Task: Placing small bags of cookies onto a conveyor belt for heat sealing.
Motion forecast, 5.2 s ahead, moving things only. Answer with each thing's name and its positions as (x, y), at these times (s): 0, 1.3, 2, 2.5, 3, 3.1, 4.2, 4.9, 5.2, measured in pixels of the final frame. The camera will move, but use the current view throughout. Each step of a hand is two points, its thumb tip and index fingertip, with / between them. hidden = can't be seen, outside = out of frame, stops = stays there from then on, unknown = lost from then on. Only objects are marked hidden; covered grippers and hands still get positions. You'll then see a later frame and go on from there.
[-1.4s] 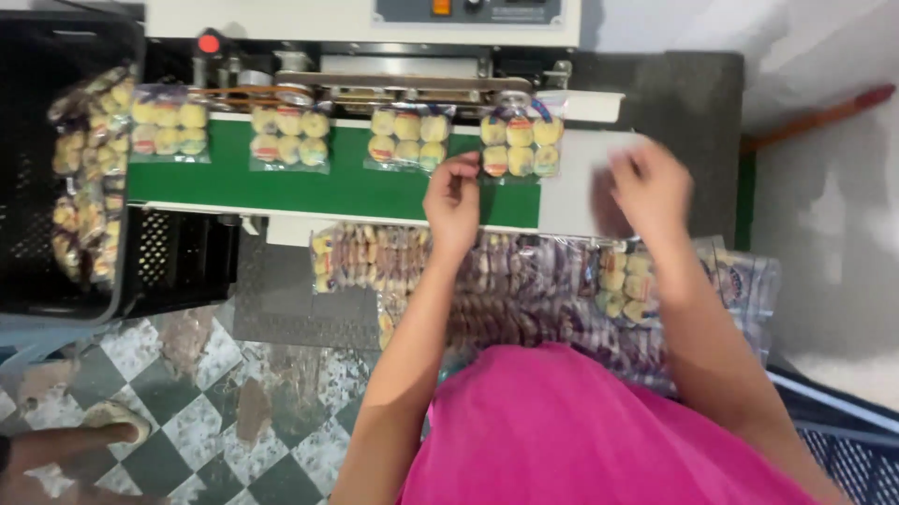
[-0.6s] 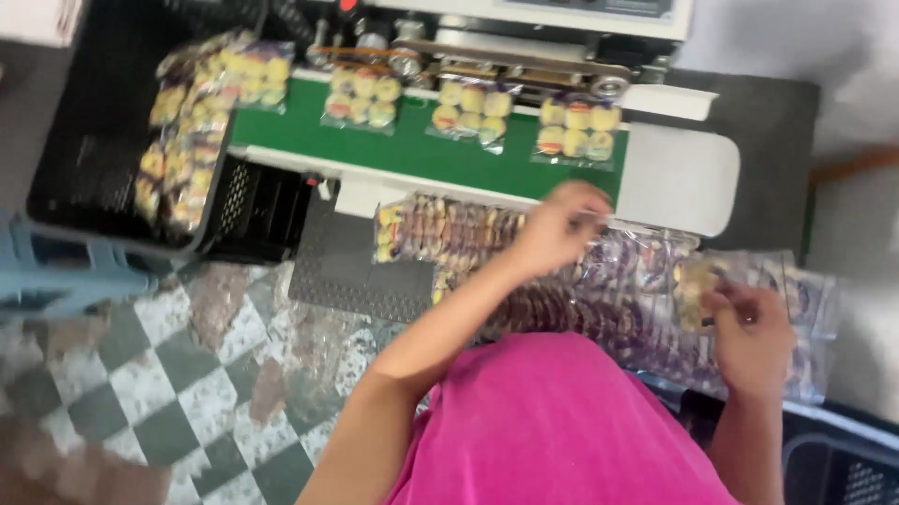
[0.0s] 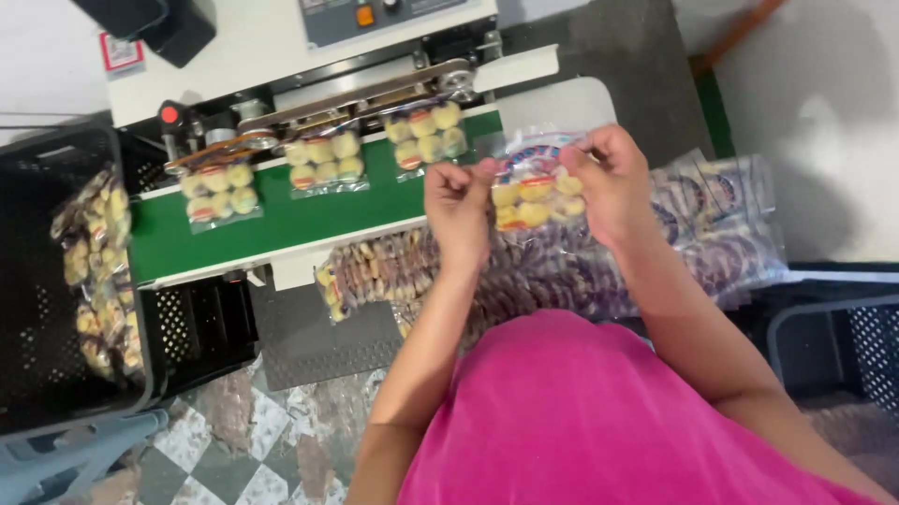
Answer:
clear bag of yellow cookies: (537, 189) (477, 121) (347, 159) stops
clear bag of yellow cookies: hidden hidden (639, 220) (636, 222) (565, 183) (557, 164) (476, 116) (394, 162) (394, 162)
left hand: (489, 174)/(473, 181) (439, 176)/(443, 181) (417, 177)/(415, 181) (555, 229)/(548, 198) (525, 158)/(514, 167) (507, 157)/(515, 147) (409, 243)/(407, 246) (364, 320)/(322, 295) (354, 352)/(328, 313)
right hand: (569, 151)/(583, 152) (544, 78)/(548, 79) (673, 222)/(694, 219) (659, 223)/(667, 215) (600, 156)/(623, 160) (592, 145)/(607, 142) (515, 77)/(512, 77) (352, 333)/(367, 319) (346, 331)/(354, 330)

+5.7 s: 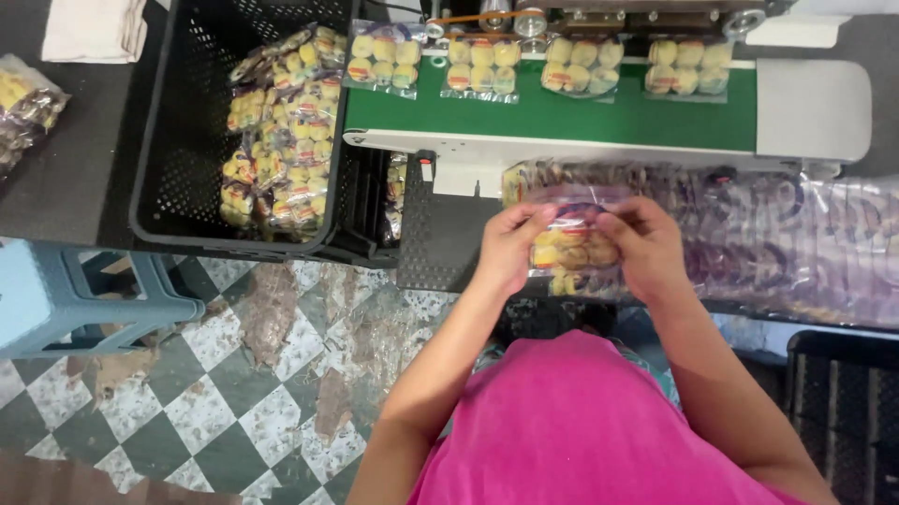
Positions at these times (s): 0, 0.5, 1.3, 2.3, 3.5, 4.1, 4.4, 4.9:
clear bag of yellow cookies: (573, 241) (725, 156) (734, 77) hidden (598, 67) stops
clear bag of yellow cookies: hidden hidden hidden (613, 254) outside outside outside outside
left hand: (549, 210)/(544, 211) (728, 133)/(742, 115) (730, 62)/(712, 65) (578, 303)/(553, 244) (789, 181)/(795, 157) (835, 136)/(809, 128) (801, 102)/(786, 109) (764, 76)/(775, 49)
right hand: (603, 217)/(613, 214) (788, 140)/(802, 136) (812, 23)/(817, 29) (596, 276)/(629, 245) (800, 199)/(810, 205) (864, 193)/(869, 166) (857, 118)/(857, 120) (837, 75)/(852, 47)

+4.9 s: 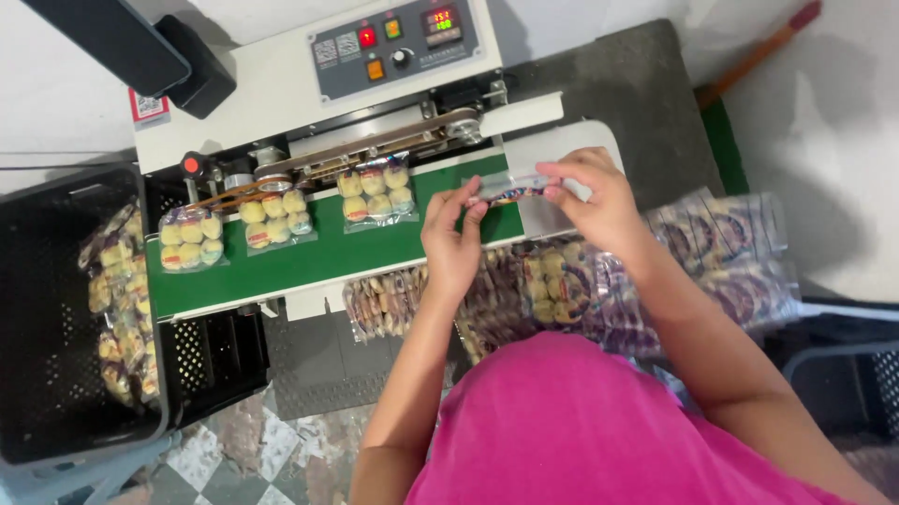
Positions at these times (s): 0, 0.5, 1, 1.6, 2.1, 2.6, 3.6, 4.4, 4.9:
clear bag of yellow cookies: (508, 191) (533, 146) (284, 207) stops
clear bag of yellow cookies: (555, 285) (555, 285) (555, 285) (549, 277) (559, 261) (527, 222) (497, 143) (382, 185) (382, 185)
left hand: (483, 203)/(477, 182) (492, 147)/(475, 152) (434, 210)/(433, 212) (517, 258)/(529, 250) (528, 229)/(514, 234) (473, 202)/(469, 190) (461, 184)/(450, 181) (501, 236)/(503, 241) (563, 262)/(564, 258)
right hand: (544, 189)/(540, 166) (574, 112)/(570, 115) (543, 133)/(554, 135) (571, 272)/(578, 259) (586, 230)/(595, 227) (561, 194)/(554, 179) (529, 103)/(537, 106) (587, 262)/(609, 235) (582, 277)/(591, 254)

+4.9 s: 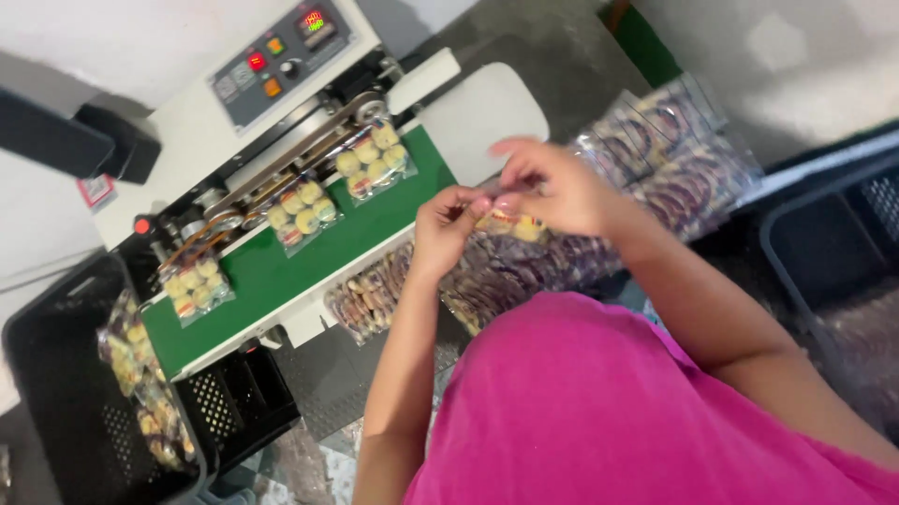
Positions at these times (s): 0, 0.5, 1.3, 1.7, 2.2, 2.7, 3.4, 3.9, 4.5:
clear bag of yellow cookies: (511, 215) (452, 180) (421, 103) (379, 125) (361, 149) stops
clear bag of yellow cookies: hidden (539, 215) (539, 215) (539, 215) (539, 206) (528, 211) (436, 153) (427, 97) (312, 181)
left hand: (489, 203)/(488, 199) (402, 177)/(401, 164) (394, 122)/(385, 132) (377, 202)/(376, 206) (370, 207)/(368, 212) (493, 200)/(492, 191) (414, 170)/(408, 158) (395, 131)/(383, 137) (376, 202)/(373, 200)
right hand: (501, 208)/(504, 185) (480, 141)/(492, 134) (456, 65)/(459, 67) (414, 85)/(426, 85) (559, 209)/(583, 188) (541, 174)/(553, 170) (465, 143)/(460, 124) (446, 58)/(452, 61) (525, 116)/(531, 125)

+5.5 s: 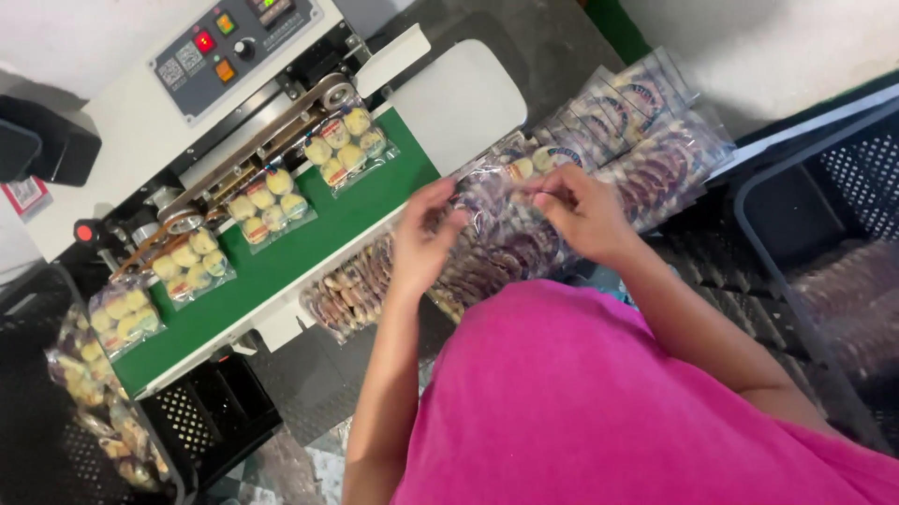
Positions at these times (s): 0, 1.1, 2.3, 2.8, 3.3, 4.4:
clear bag of yellow cookies: (494, 196) (393, 91) (353, 131) stops
clear bag of yellow cookies: hidden (514, 167) (540, 182) (530, 172) (462, 184) (384, 110)
left hand: (462, 213)/(451, 190) (378, 120)/(371, 124) (350, 191)/(346, 194) (489, 188)/(475, 162) (412, 164)/(401, 173) (357, 177)/(357, 174)
right hand: (530, 196)/(536, 185) (432, 78)/(444, 74) (573, 179)/(588, 173) (557, 156)/(566, 149) (485, 137)/(506, 126) (398, 55)/(402, 60)

